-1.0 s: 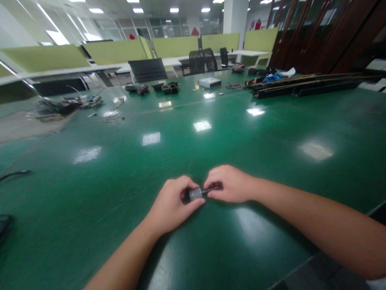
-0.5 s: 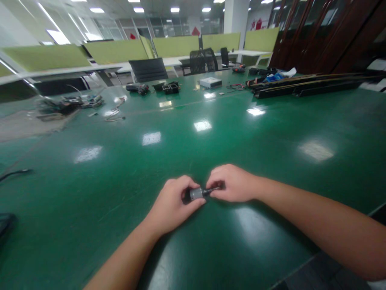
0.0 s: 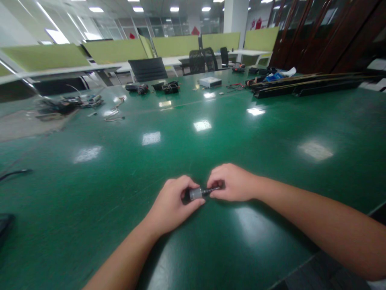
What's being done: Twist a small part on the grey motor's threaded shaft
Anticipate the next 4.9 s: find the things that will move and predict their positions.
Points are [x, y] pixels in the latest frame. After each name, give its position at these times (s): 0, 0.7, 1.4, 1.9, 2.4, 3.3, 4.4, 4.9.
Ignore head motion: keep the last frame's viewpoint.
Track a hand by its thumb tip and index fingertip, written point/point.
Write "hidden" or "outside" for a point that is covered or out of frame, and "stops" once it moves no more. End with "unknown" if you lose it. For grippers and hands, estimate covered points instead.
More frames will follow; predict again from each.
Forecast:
small dark nut: [209, 190] [220, 186] [205, 192] [205, 192] [206, 192] [222, 186] [206, 192] [206, 192]
right hand: [211, 195]/[209, 192] [224, 189]/[221, 187] [209, 197]/[204, 194] [208, 196]/[204, 193] [209, 198]/[207, 195] [227, 190]/[223, 187] [210, 196]/[206, 193] [209, 196]/[205, 194]

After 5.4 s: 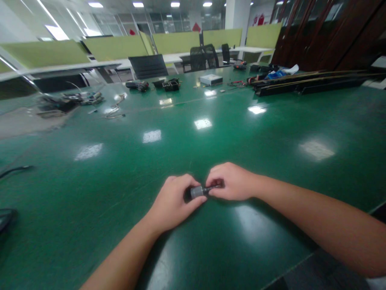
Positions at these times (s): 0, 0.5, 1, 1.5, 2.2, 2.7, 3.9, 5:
small dark nut: [207, 189] [210, 188] [223, 185] [220, 186] [207, 191] [207, 189] [208, 190] [221, 185]
right hand: [211, 192]/[209, 191] [213, 194]/[212, 191] [226, 188]/[224, 186] [223, 190]/[221, 187] [210, 195]/[206, 192] [212, 194]/[207, 190] [209, 194]/[207, 192] [225, 189]/[222, 187]

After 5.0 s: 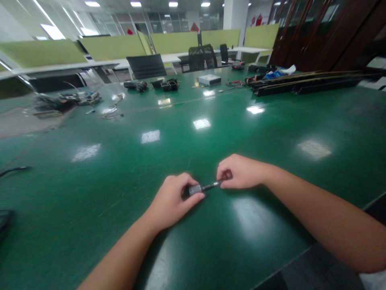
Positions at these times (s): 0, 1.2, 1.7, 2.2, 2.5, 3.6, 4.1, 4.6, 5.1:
small dark nut: [219, 183] [205, 188] [205, 188] [206, 188] [207, 188] [219, 183] [219, 183] [203, 187] [204, 187]
right hand: [223, 187]/[220, 185] [207, 192]/[204, 190] [208, 192]/[204, 190] [209, 191]/[206, 190] [211, 191]/[207, 190] [223, 185]/[219, 184] [223, 186]/[219, 184] [206, 191]/[202, 187] [209, 191]/[204, 187]

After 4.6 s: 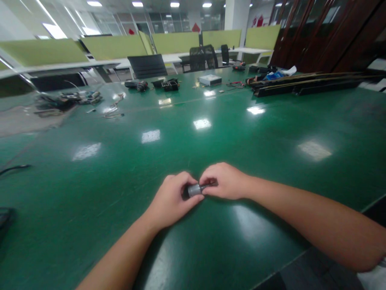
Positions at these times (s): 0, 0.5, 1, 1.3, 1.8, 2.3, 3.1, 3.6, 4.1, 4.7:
small dark nut: [202, 188] [203, 187] [203, 189] [203, 189] [203, 190] [207, 188] [219, 183] [217, 184] [204, 188] [204, 188]
right hand: [205, 191]/[201, 188] [208, 192]/[203, 188] [207, 193]/[203, 191] [206, 193]/[202, 191] [207, 193]/[204, 191] [212, 192]/[208, 190] [223, 185]/[219, 183] [222, 187]/[218, 185] [205, 193]/[202, 190] [208, 192]/[202, 190]

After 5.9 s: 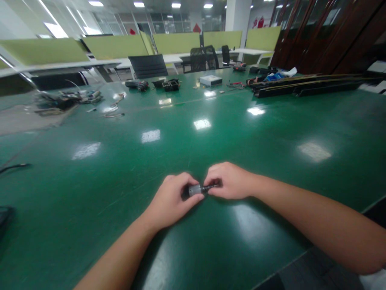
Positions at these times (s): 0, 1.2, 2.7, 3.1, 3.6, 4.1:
small dark nut: [206, 188] [218, 183] [203, 189] [204, 188] [205, 188] [207, 188]
right hand: [210, 191]/[207, 190] [223, 184]/[218, 183] [206, 193]/[202, 190] [207, 195]/[204, 190] [208, 193]/[206, 190] [211, 192]/[208, 190]

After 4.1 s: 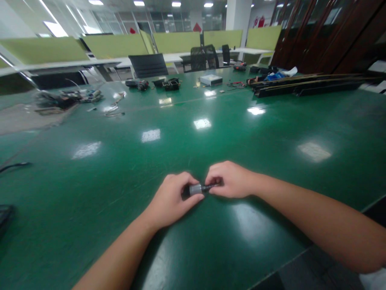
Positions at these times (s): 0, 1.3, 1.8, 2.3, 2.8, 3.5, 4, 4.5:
small dark nut: [207, 188] [220, 182] [208, 186] [205, 186] [205, 187] [207, 187] [208, 187] [211, 186]
right hand: [211, 191]/[208, 189] [224, 184]/[220, 183] [211, 190]/[208, 188] [209, 190]/[204, 187] [208, 191]/[204, 189] [211, 192]/[208, 190] [210, 192]/[209, 190] [214, 190]/[212, 189]

